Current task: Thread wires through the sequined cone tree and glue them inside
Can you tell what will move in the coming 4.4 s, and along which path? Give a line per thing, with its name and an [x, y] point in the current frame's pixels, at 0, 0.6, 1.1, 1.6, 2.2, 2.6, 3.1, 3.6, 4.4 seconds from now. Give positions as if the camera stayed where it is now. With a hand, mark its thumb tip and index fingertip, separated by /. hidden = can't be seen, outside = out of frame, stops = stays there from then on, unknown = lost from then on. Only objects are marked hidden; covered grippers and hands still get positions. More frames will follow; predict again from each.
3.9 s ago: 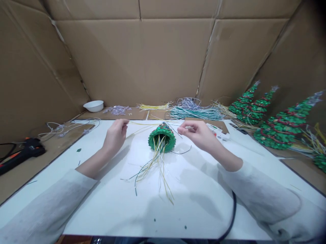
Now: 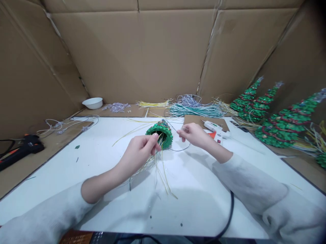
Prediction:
green sequined cone tree: [160, 134] [159, 132] [154, 134] [154, 133] [155, 132] [154, 132] [152, 134] [149, 137] [138, 137]
reddish-brown pointed stick tool: hidden hidden [196, 147] [192, 139] [189, 138] [188, 140] [189, 142] stops
left hand: [160, 139]/[159, 152] [169, 133]/[167, 135] [151, 138]/[149, 138] [150, 151]/[149, 132] [147, 150]/[151, 139] [143, 151]/[149, 142] [142, 154]/[147, 140] [138, 149]/[143, 132] [125, 138]/[131, 131]
right hand: [177, 131]/[180, 138] [170, 139]/[167, 138] [177, 126]/[179, 132] [182, 114]/[185, 124] [184, 115]/[190, 122] [181, 120]/[188, 126] [183, 122]/[187, 129] [182, 124]/[182, 131] [180, 129]/[182, 129]

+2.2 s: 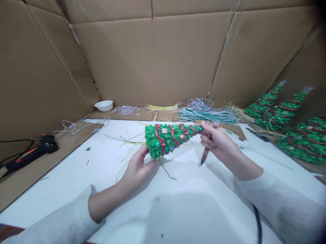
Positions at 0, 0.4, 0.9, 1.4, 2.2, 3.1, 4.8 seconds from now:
green sequined cone tree: [167, 138] [165, 139] [163, 140] [160, 143] [149, 143] [145, 144] [145, 147]
reddish-brown pointed stick tool: [207, 149] [205, 150] [204, 152] [203, 154] [202, 151] [200, 148] [200, 148]
left hand: [158, 158]/[162, 146] [154, 158]/[160, 149] [153, 161]/[158, 147] [149, 156]/[155, 138] [136, 144]/[141, 136] [135, 140]/[142, 137] [138, 145]/[143, 141]
right hand: [199, 122]/[205, 130] [195, 127]/[202, 133] [195, 128]/[200, 136] [194, 130]/[194, 138] [191, 135]/[193, 135] [159, 121]/[161, 121] [246, 42]/[241, 49]

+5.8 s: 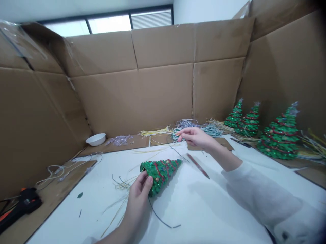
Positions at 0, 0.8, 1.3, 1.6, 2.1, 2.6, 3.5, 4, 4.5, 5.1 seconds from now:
yellow and white wire pair: [172, 134] [174, 138] [173, 140] [174, 157] [165, 166] [164, 171] [162, 174] [160, 173] [159, 171] [158, 169]
left hand: [154, 175]/[154, 169] [152, 177]/[151, 172] [155, 179]/[154, 173] [155, 177]/[155, 173] [155, 178]/[155, 173] [155, 178]/[156, 173] [154, 179]/[157, 175] [154, 180]/[156, 182] [154, 178]/[155, 177] [154, 177]/[157, 175]
right hand: [180, 135]/[176, 135] [178, 139]/[178, 138] [178, 141]/[176, 143] [178, 159]/[170, 162] [175, 165]/[164, 168] [169, 169]/[165, 172] [167, 171]/[168, 175] [163, 168]/[166, 172] [161, 171]/[162, 172] [161, 170]/[160, 173]

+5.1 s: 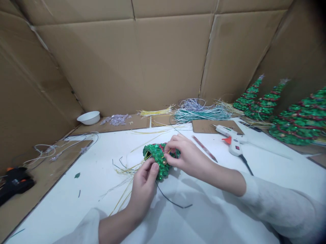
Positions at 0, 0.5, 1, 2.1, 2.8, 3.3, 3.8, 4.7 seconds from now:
right hand: [167, 154]/[167, 157] [165, 152]/[164, 155] [166, 152]/[165, 155] [164, 155]/[162, 158] [170, 150]/[166, 151] [167, 152]/[167, 154] [167, 153]/[172, 153] [170, 150]/[169, 154]

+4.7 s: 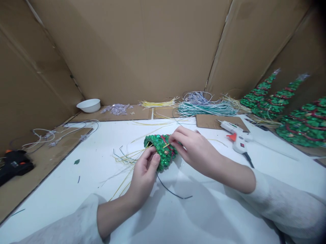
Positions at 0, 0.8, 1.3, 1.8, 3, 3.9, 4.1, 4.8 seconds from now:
green sequined cone tree: [160, 150] [160, 150] [161, 150] [163, 149] [166, 142] stops
yellow and white wire pair: [168, 145] [165, 142] [168, 144] [172, 143] [176, 135] [175, 130] [174, 134] [173, 136]
left hand: [159, 153]/[161, 150] [160, 153]/[161, 152] [160, 155]/[161, 152] [160, 154]/[161, 153] [169, 144]/[169, 146] [166, 147]/[167, 147] stops
right hand: [173, 142]/[172, 146] [168, 145]/[169, 150] [175, 141]/[179, 145] [179, 140]/[183, 143] [183, 131]/[183, 134] [183, 125]/[183, 130] [182, 130]/[183, 136] [177, 132]/[182, 135]

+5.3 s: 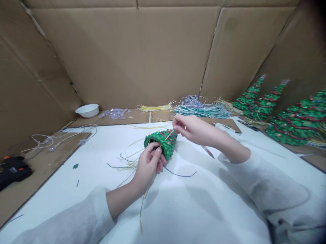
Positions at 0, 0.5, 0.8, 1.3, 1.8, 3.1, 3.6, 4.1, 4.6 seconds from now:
yellow and white wire pair: [170, 134] [168, 137] [168, 137] [166, 137] [145, 195] [149, 181] [149, 178] stops
left hand: [163, 147]/[162, 147] [162, 147]/[162, 148] [163, 147]/[162, 150] [162, 148]/[162, 147] [162, 145]/[163, 147] [164, 143]/[164, 138] stops
right hand: [175, 126]/[176, 130] [171, 131]/[174, 135] [170, 131]/[172, 136] [171, 136]/[169, 138] [170, 137]/[168, 140] [167, 137]/[166, 138] [169, 137]/[165, 141] stops

